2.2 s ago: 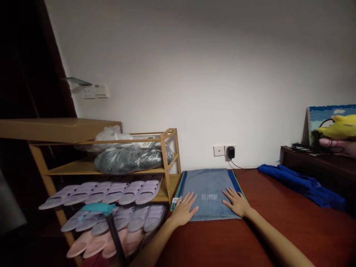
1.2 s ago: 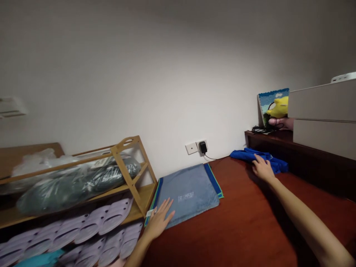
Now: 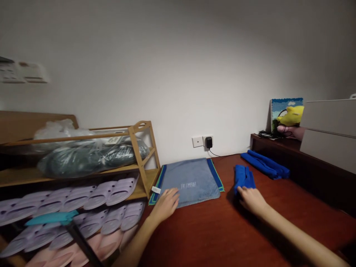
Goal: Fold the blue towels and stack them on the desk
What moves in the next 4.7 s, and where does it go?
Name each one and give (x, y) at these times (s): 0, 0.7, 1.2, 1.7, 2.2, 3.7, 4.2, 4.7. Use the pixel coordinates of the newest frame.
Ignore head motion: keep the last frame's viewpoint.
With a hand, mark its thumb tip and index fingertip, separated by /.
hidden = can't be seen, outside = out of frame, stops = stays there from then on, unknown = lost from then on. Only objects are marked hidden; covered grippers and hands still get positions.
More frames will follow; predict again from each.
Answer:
blue towel: (244, 180) (240, 217) (226, 235) (215, 254) (212, 259) (201, 233) (210, 221) (215, 231)
left hand: (178, 198)/(181, 197) (217, 243)/(222, 238) (205, 252)/(205, 235) (178, 252)/(176, 247) (175, 232)/(168, 231) (197, 192)/(199, 185) outside/(212, 237) outside/(207, 245)
right hand: (244, 198)/(240, 193) (229, 237)/(220, 232) (253, 219)/(240, 207) (250, 235)/(252, 230) (245, 216)/(248, 216) (196, 191)/(200, 193) (211, 176)/(214, 179) (225, 172)/(228, 177)

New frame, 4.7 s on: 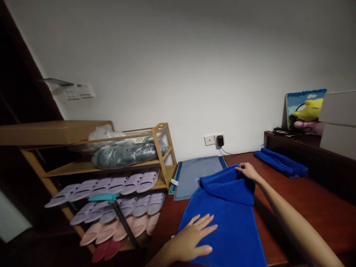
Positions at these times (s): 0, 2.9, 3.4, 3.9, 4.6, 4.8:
blue towel: (225, 215) (237, 219) (230, 211) (230, 211) (232, 217) (231, 218)
left hand: (212, 255)/(219, 227) (168, 191)/(167, 194) (169, 185)/(169, 190) (169, 190)/(171, 189) (190, 211)/(192, 195) (198, 243)/(204, 217)
right hand: (236, 167)/(239, 172) (289, 169)/(293, 176) (283, 170)/(287, 177) (280, 172)/(282, 174) (261, 185)/(261, 175) (261, 220)/(251, 200)

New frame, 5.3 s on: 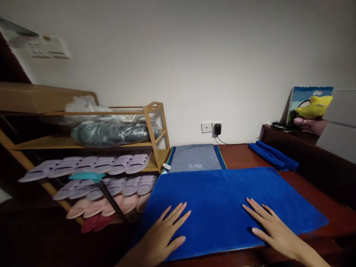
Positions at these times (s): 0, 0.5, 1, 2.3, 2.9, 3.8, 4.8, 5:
blue towel: (220, 208) (220, 208) (220, 208) (220, 208) (228, 203) (230, 203) (245, 205) (247, 204)
left hand: (181, 237)/(191, 212) (165, 235)/(173, 210) (158, 234)/(165, 209) (226, 166)/(226, 164) (222, 169)/(221, 170) (222, 166)/(222, 167) (231, 163)/(235, 160) (231, 165)/(236, 161)
right hand: (256, 229)/(247, 205) (293, 214)/(288, 196) (301, 210)/(295, 194) (229, 232)/(232, 206) (249, 262)/(246, 250) (246, 243)/outside (279, 245)/(278, 239) (286, 241)/(288, 233)

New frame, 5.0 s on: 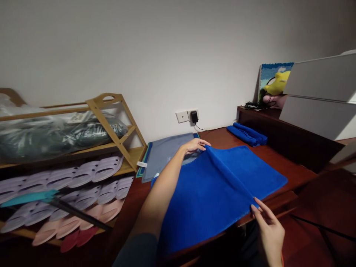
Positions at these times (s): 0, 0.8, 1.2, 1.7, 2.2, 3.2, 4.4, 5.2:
blue towel: (217, 185) (229, 185) (236, 178) (231, 173) (208, 162) hidden (189, 182) (191, 190)
left hand: (206, 151)/(211, 146) (208, 144)/(210, 142) (206, 133)/(208, 132) (194, 123)/(195, 124) (175, 116)/(176, 120) (117, 126)/(124, 133) (162, 153)/(161, 158) (182, 162)/(180, 155)
right hand: (253, 207)/(256, 200) (278, 172)/(280, 169) (295, 152)/(296, 149) (293, 129)/(293, 127) (279, 115)/(279, 114) (268, 117)/(269, 113) (208, 144)/(211, 146) (194, 158)/(195, 151)

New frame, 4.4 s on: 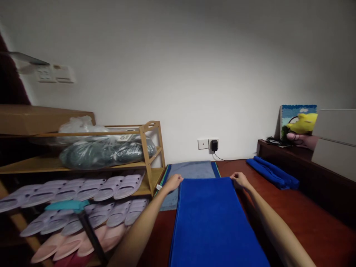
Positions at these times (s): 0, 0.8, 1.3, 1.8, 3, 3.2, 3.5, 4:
blue towel: (212, 221) (214, 233) (214, 233) (214, 233) (214, 233) (214, 233) (214, 233) (209, 207)
left hand: (183, 178)/(181, 183) (202, 193)/(199, 184) (202, 204)/(197, 191) outside/(203, 235) outside outside (175, 197)/(178, 195) (184, 185)/(184, 184)
right hand: (229, 176)/(232, 179) (214, 191)/(215, 182) (216, 199)/(217, 186) (231, 259)/(221, 226) outside outside (243, 197)/(239, 196) (226, 184)/(225, 183)

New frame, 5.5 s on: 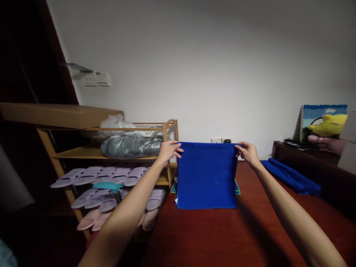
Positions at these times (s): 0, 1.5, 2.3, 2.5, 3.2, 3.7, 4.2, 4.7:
blue towel: (286, 177) (286, 177) (286, 177) (286, 177) (286, 177) (286, 177) (272, 183) (264, 214)
left hand: (183, 143)/(181, 145) (191, 159)/(190, 156) (196, 162)/(194, 158) (197, 164)/(197, 161) (214, 181)/(212, 175) (214, 181)/(212, 174) (212, 181)/(214, 178) (242, 211)/(252, 207)
right hand: (234, 145)/(234, 146) (217, 161)/(217, 155) (211, 178)/(211, 171) (211, 180)/(211, 173) (228, 176)/(226, 174) (292, 185)/(289, 178) (283, 203)/(279, 195) (282, 252)/(277, 238)

